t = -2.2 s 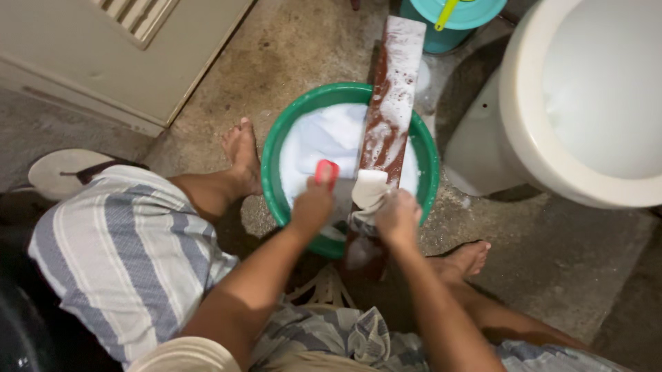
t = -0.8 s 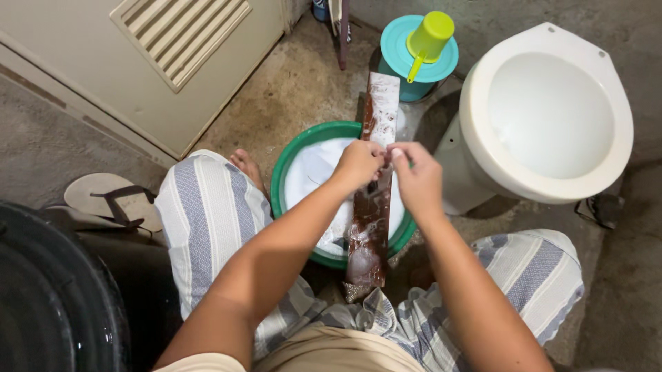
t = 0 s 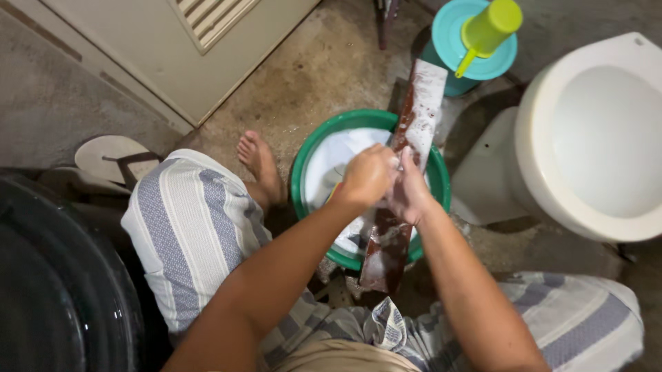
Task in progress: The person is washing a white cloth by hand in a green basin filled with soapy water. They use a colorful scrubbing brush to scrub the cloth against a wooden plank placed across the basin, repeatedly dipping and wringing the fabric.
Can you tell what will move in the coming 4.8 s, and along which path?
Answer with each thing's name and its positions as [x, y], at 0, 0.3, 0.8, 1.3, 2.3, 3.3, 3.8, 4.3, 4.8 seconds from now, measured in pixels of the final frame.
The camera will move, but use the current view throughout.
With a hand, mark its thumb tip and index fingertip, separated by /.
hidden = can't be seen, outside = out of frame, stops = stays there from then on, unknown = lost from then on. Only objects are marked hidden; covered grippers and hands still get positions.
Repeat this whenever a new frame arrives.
red scrubbing brush with yellow and blue trim: hidden hidden [340, 155] [398, 167] [418, 101] [431, 105] [439, 146] [452, 184] [453, 187]
white sock with dark patches: [394, 178] [379, 170] [377, 180] [381, 169] [440, 152] [454, 156] [459, 174] [468, 168] [467, 167]
left hand: [393, 162]/[390, 162] [368, 171]/[365, 170] [347, 161]/[336, 150] [402, 179]/[411, 154] [439, 120]/[448, 96] [448, 119]/[458, 101] [455, 162]/[469, 144] [459, 182]/[473, 173] [452, 189]/[477, 181]
right hand: [407, 151]/[374, 163] [387, 163]/[376, 162] [406, 164]/[378, 165] [403, 158]/[384, 156] [476, 142]/[440, 126] [490, 149]/[452, 132] [495, 141]/[450, 143] [500, 141]/[446, 152] [504, 142]/[445, 152]

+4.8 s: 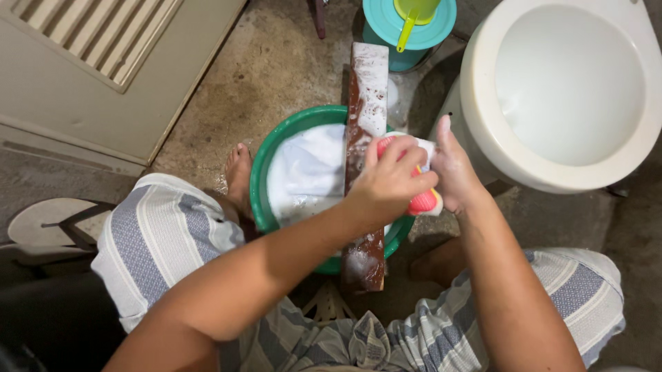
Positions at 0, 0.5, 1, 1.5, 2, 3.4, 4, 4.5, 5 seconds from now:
red scrubbing brush with yellow and blue trim: [409, 178] [404, 177] [398, 166] [383, 156] [374, 139] [378, 125] [356, 108] [386, 142] [401, 174]
white sock with dark patches: [420, 153] [415, 148] [418, 152] [414, 161] [407, 160] [397, 158] [380, 157] [398, 177] [398, 175]
left hand: [408, 180]/[431, 166] [413, 180]/[420, 175] [407, 175]/[415, 163] [390, 166]/[405, 150] [390, 156]/[396, 138] [397, 153]/[407, 123] [377, 129]/[387, 105] [394, 155]/[410, 140] [403, 177]/[420, 163]
right hand: [449, 119]/[396, 141] [451, 117]/[394, 139] [452, 118]/[385, 141] [452, 120]/[387, 140] [453, 122]/[387, 140] [453, 121]/[379, 128] [449, 125]/[369, 134] [455, 124]/[380, 141] [456, 120]/[382, 145]

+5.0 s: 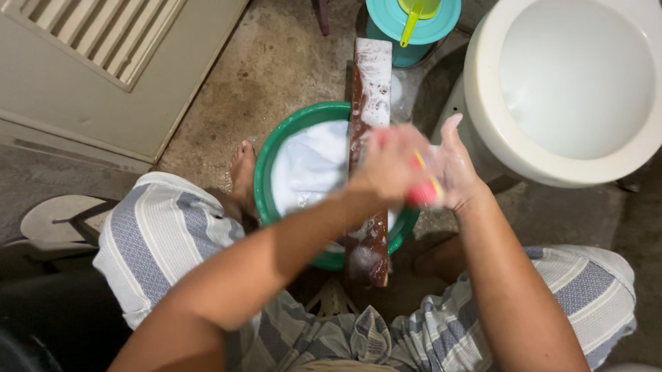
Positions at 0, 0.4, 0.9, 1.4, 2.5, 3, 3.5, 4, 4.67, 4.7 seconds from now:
red scrubbing brush with yellow and blue trim: [407, 170] [382, 136] [396, 159] [402, 169] [394, 159] [382, 138] [368, 112] [354, 108] [398, 148] [405, 153]
white sock with dark patches: [403, 171] [404, 169] [420, 154] [425, 153] [420, 148] [416, 142] [411, 135] [406, 136] [416, 138] [419, 137]
left hand: [408, 173]/[426, 159] [397, 154]/[407, 134] [406, 172]/[417, 153] [413, 167]/[424, 158] [399, 162]/[410, 151] [391, 151]/[401, 131] [392, 126]/[392, 108] [375, 115]/[377, 97] [402, 161]/[410, 135] [404, 157]/[411, 133]
right hand: [462, 115]/[388, 141] [460, 117]/[384, 140] [463, 116]/[388, 139] [466, 116]/[392, 138] [467, 115]/[390, 136] [476, 111]/[393, 125] [482, 114]/[396, 115] [484, 116]/[396, 114] [472, 116]/[389, 123] [472, 116]/[389, 124]

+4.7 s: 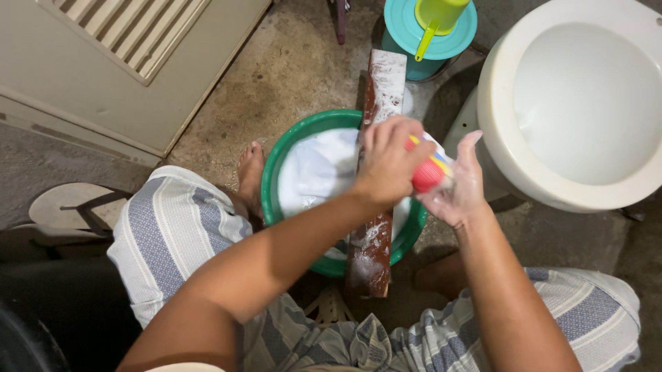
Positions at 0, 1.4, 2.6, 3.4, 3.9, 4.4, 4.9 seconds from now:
red scrubbing brush with yellow and blue trim: [412, 161] [411, 197] [323, 155] stops
white sock with dark patches: [432, 147] [400, 159] [369, 165] [374, 194] [337, 202] [347, 205] [341, 187]
left hand: [415, 165]/[424, 142] [416, 198]/[429, 190] [357, 154]/[351, 148] [369, 172]/[368, 174] [304, 188]/[299, 174] [304, 185]/[299, 174] [330, 167]/[331, 169]
right hand: [487, 129]/[402, 132] [461, 134]/[396, 150] [403, 149]/[390, 151] [362, 164]/[351, 167] [326, 229]/[332, 232] [333, 233]/[335, 236] [340, 189]/[347, 196]

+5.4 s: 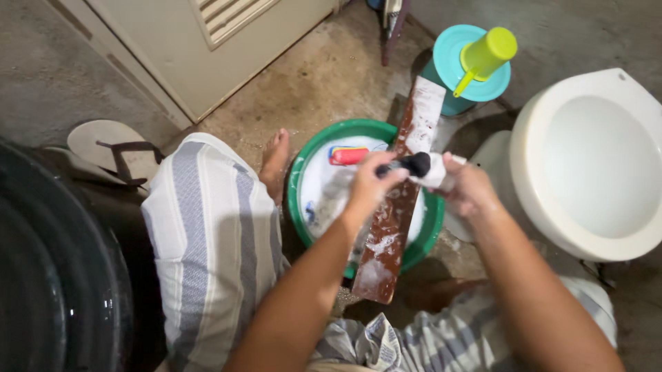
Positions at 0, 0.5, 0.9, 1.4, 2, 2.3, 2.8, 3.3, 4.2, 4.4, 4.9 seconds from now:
white sock with dark patches: [419, 167] [399, 200] [394, 197] [396, 188] [404, 189] [413, 167] [418, 183] [402, 191] [391, 192] [392, 181] [396, 153]
left hand: [405, 175]/[396, 171] [399, 161]/[399, 168] [390, 155]/[391, 163] [385, 151]/[380, 158] [418, 170]/[411, 172] [416, 165]/[408, 153] [466, 208]/[463, 198] [445, 207]/[441, 212] [434, 193]/[432, 197] [418, 177]/[415, 179] [355, 122]/[355, 139]
right hand: [442, 158]/[431, 158] [388, 180]/[376, 182] [389, 172]/[376, 177] [407, 166]/[387, 173] [401, 198]/[392, 182] [419, 163]/[410, 159] [413, 161]/[403, 162] [396, 173]/[385, 176] [393, 173]/[381, 178] [397, 174]/[385, 178] [443, 148]/[430, 144]

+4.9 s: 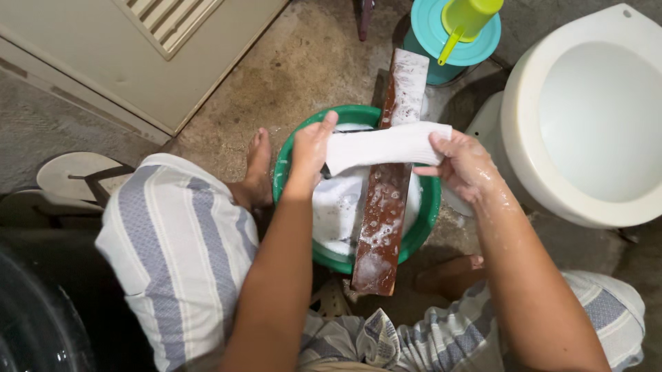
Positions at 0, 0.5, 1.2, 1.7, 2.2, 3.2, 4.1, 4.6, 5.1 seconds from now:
white sock with dark patches: [381, 147] [403, 152] [413, 143] [405, 185] [403, 196] [391, 172] [410, 169] [409, 170] [385, 188]
left hand: [332, 120]/[337, 136] [407, 165]/[395, 163] [379, 159]/[380, 142] [421, 155]/[420, 158] [406, 157]/[406, 162] [345, 162]/[350, 170] [412, 147]/[415, 150] [418, 149]/[403, 147] [422, 168]/[411, 170]
right hand: [430, 135]/[417, 132] [422, 149]/[392, 149] [422, 153]/[424, 149] [400, 171]/[398, 161] [395, 162]/[388, 162] [405, 170]/[400, 165] [414, 174]/[408, 166] [408, 155]/[402, 148] [388, 170]/[386, 172]

